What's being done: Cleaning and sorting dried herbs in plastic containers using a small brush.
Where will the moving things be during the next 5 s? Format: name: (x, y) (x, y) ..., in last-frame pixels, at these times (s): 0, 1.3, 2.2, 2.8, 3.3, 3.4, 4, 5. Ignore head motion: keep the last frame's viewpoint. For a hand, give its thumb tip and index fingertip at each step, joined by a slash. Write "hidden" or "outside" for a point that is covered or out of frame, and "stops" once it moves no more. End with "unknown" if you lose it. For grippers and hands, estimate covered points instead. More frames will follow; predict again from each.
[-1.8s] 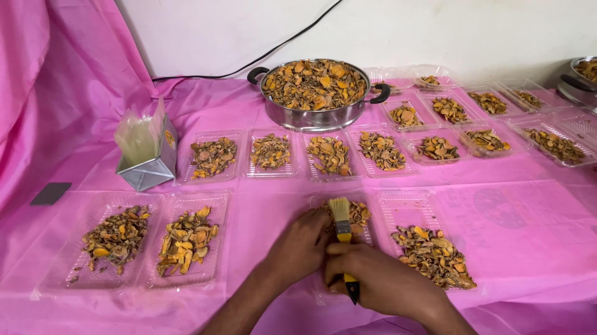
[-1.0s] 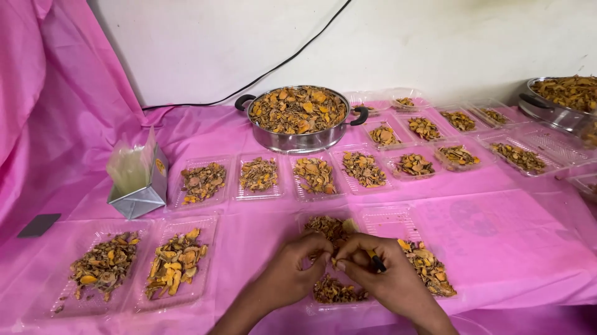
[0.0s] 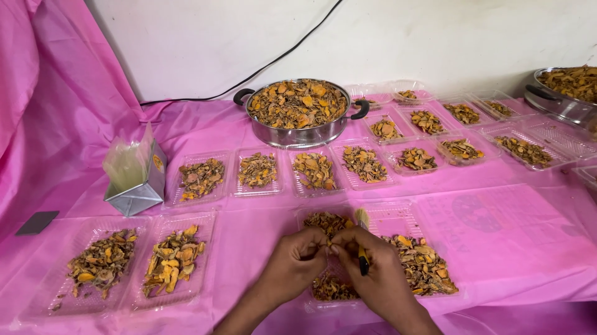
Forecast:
small brush with yellow and black handle: (362, 245) (372, 258) (342, 242) (362, 255) (364, 280) (359, 265) (406, 253) (382, 290)
small dried herb piece: (329, 244) (317, 236) (323, 238) (314, 234) (310, 235) (312, 233) hidden hidden
left hand: (324, 254)/(321, 260) (316, 236)/(309, 248) (322, 242)/(323, 248) (315, 239)/(311, 249) (313, 240)/(315, 247) (315, 240)/(321, 241) (313, 236)/(316, 241) (305, 252)/(310, 256)
right hand: (334, 250)/(331, 243) (375, 260)/(362, 248) (329, 245)/(324, 248) (358, 265)/(362, 239) (364, 286)/(353, 285) (360, 281)/(352, 277) (399, 260)/(394, 250) (385, 293)/(354, 287)

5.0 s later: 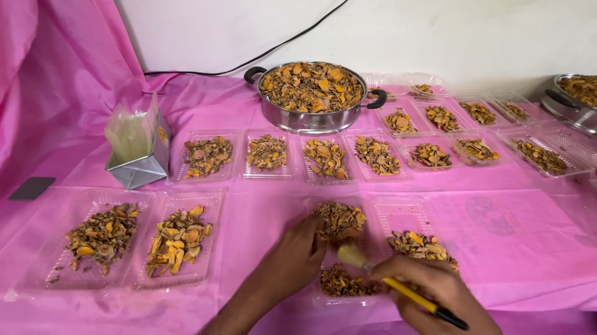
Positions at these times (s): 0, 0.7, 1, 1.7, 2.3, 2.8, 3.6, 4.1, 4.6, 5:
small brush with yellow and black handle: (399, 286) (424, 272) (385, 255) (377, 250) (379, 229) (387, 230) (389, 235) (381, 268) (373, 240) (377, 238)
small dried herb piece: hidden hidden hidden hidden (348, 235) (352, 238) (348, 234) (335, 222) (343, 229) (348, 234)
left hand: (315, 240)/(320, 245) (316, 241)/(316, 247) (318, 241)/(316, 249) (313, 242)/(313, 249) (348, 234)/(348, 242) (353, 242)/(348, 245) (344, 235)/(340, 243) (335, 230)/(352, 231) (337, 233)/(340, 238) (344, 233)/(348, 240)
right hand: (401, 289)/(370, 281) (410, 280)/(394, 284) (392, 275)/(368, 276) (365, 276)/(357, 277) (363, 245)/(353, 234) (360, 245)/(356, 231) (373, 243)/(360, 228) (375, 274)/(367, 261) (351, 243)/(348, 230) (354, 238)/(351, 238)

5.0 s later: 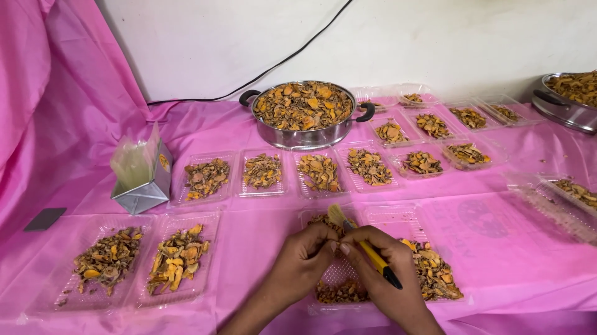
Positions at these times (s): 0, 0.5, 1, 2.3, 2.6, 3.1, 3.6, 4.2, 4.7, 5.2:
small brush with yellow and black handle: (365, 247) (367, 250) (373, 284) (362, 261) (364, 255) (366, 247) (388, 229) (372, 228) (371, 230) (371, 274)
small dried herb piece: (338, 244) (339, 246) (326, 237) hidden hidden hidden hidden hidden hidden hidden
small dried herb piece: hidden hidden hidden hidden hidden hidden (354, 242) (340, 233) (339, 234) (326, 230)
left hand: (335, 243)/(338, 250) (333, 252)/(330, 255) (325, 245)/(322, 248) (310, 261)/(317, 256) (312, 260)/(310, 267) (316, 250)/(311, 262) (349, 240)/(352, 249) (341, 233)/(340, 242) (339, 235)/(340, 241) (332, 231)/(333, 238)
right hand: (343, 248)/(340, 247) (353, 249)/(348, 234) (365, 285)/(360, 265) (365, 289)/(354, 293) (369, 287)/(352, 288) (368, 280)/(351, 282) (358, 245)/(353, 243) (343, 235)/(341, 238) (343, 235)/(339, 234) (363, 269)/(352, 257)

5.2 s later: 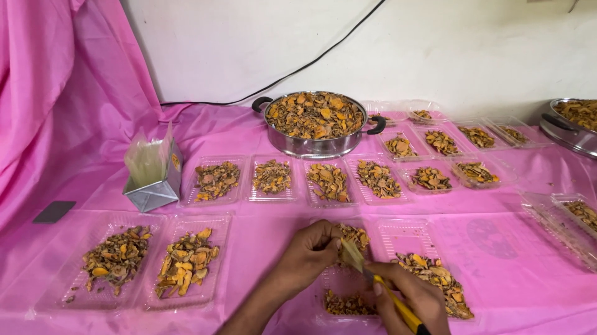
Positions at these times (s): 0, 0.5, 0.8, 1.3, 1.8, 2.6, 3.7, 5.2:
small brush with yellow and black handle: (384, 288) (387, 261) (367, 250) (375, 253) (376, 258) (376, 295) (388, 274) (389, 263)
small dried herb piece: (339, 241) (344, 242) (343, 247) (349, 252) (348, 256) (333, 245) hidden hidden
left hand: (345, 243)/(345, 249) (342, 245)/(344, 251) (344, 248)/(349, 251) (348, 253)/(348, 260) (348, 256)/(347, 262) (334, 256)/(336, 252) (324, 256)/(327, 254) (353, 277)/(354, 280)
right hand: (376, 283)/(366, 270) (375, 258)/(356, 248) (351, 258)/(345, 242) (356, 255)/(351, 249) (356, 260)/(353, 258) (367, 293)/(357, 271) (367, 306)/(354, 303) (363, 278)/(358, 274)

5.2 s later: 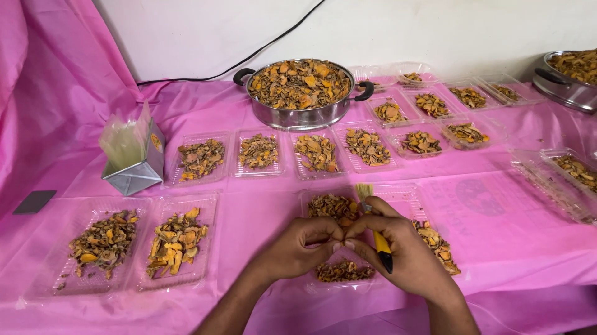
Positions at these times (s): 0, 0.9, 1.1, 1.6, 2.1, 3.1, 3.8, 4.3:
small brush with yellow and black handle: (376, 229) (370, 228) (366, 226) (381, 226) (361, 260) (355, 228) (360, 227) (361, 233)
small dried herb piece: (342, 241) (339, 237) (338, 235) (330, 227) (326, 216) (327, 223) (332, 225) (335, 230)
left hand: (341, 245)/(342, 248) (337, 236)/(332, 246) (334, 242)/(329, 248) (331, 236)/(324, 237) (329, 223)/(322, 225) (327, 226)/(326, 233) (330, 228)/(331, 232) (333, 234)/(331, 239)
right hand: (351, 245)/(346, 242) (343, 242)/(340, 238) (341, 239)/(340, 238) (363, 224)/(352, 210) (358, 250)/(351, 248) (336, 232)/(331, 220) (337, 227)/(334, 221) (339, 232)/(336, 233)

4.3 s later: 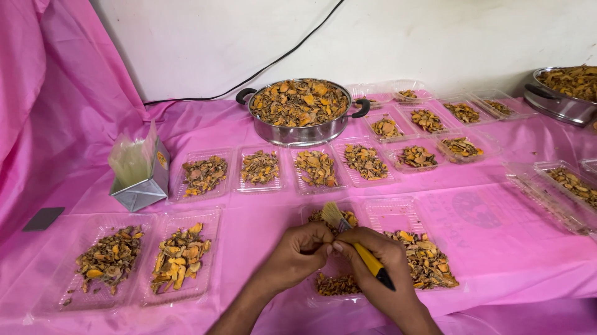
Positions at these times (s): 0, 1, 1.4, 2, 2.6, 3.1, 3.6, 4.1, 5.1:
small brush with yellow and black handle: (358, 246) (392, 267) (370, 258) (367, 257) (361, 252) (372, 233) (368, 234) (375, 280) (356, 229)
small dried herb piece: (333, 244) (331, 224) hidden hidden hidden hidden hidden hidden hidden
small dried herb piece: hidden hidden hidden hidden hidden (339, 248) (338, 249) (329, 235) (329, 234)
left hand: (332, 247)/(330, 252) (329, 224)/(321, 239) (317, 242)/(326, 239) (326, 246)/(332, 249) (331, 249)/(330, 256) (336, 248)/(340, 254) (339, 251)/(337, 257) (330, 234)/(328, 245) (330, 234)/(338, 234)
right hand: (336, 245)/(334, 246) (382, 268)/(369, 253) (353, 284)/(333, 284) (355, 286)/(351, 288) (343, 278)/(341, 281) (348, 248)/(342, 246) (346, 250)/(340, 247) (365, 274)/(351, 264) (336, 239)/(329, 229)

